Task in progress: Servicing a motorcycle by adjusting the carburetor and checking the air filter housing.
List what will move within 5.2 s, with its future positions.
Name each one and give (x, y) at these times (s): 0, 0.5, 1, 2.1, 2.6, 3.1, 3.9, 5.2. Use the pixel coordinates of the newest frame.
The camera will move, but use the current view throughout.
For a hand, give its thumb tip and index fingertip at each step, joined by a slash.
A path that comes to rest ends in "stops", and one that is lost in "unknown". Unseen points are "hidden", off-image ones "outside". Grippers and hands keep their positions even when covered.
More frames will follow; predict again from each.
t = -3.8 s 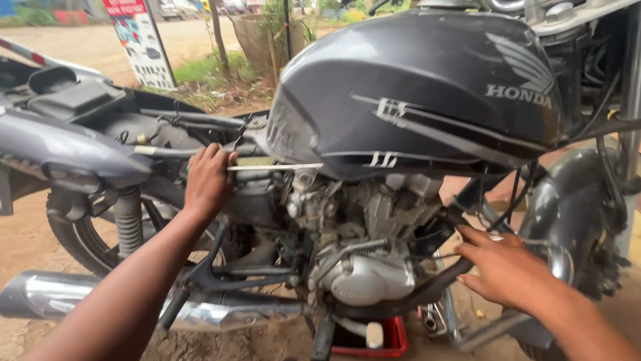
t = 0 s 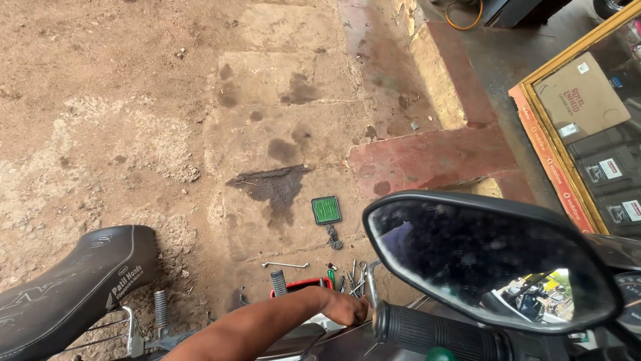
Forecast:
left hand: (350, 325)/(352, 328) (362, 343)/(365, 347) outside outside outside outside outside outside

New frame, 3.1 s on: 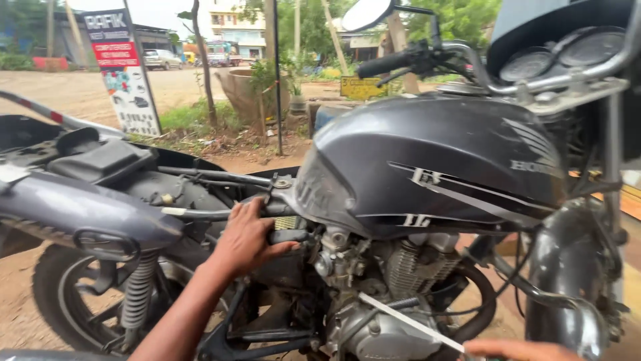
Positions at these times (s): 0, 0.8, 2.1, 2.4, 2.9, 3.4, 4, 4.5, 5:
long green-handled screwdriver: (441, 338) (421, 331) hidden (416, 334) (427, 322) (428, 329) (430, 329) (437, 334) (442, 328)
left hand: (296, 245)/(271, 229) (294, 247)/(268, 233) (296, 248)/(268, 236) (294, 246)/(267, 236) (296, 247)/(269, 235) (306, 249)/(281, 224) (419, 301)/(432, 310) (421, 299)/(432, 307) (421, 300)/(434, 305)
right hand: outside/(511, 334) outside/(439, 350) unknown

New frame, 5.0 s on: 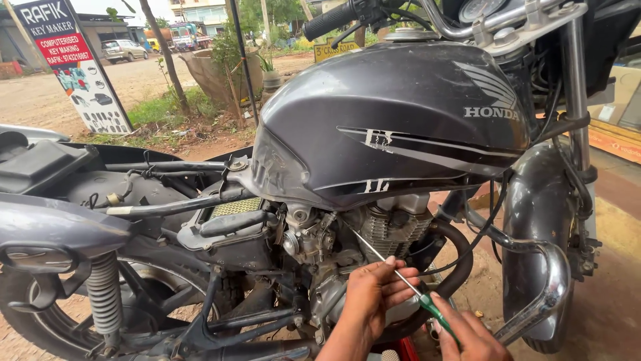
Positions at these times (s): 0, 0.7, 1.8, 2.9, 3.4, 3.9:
left hand: (387, 262)/(401, 266) (390, 257)/(402, 264) (385, 253)/(401, 259) (292, 228)/(304, 222) (290, 220)/(304, 216) (283, 227)/(296, 220)
right hand: (431, 323)/(434, 296) (455, 307)/(449, 287) (449, 319)/(444, 302) (580, 329)/(588, 316) unknown

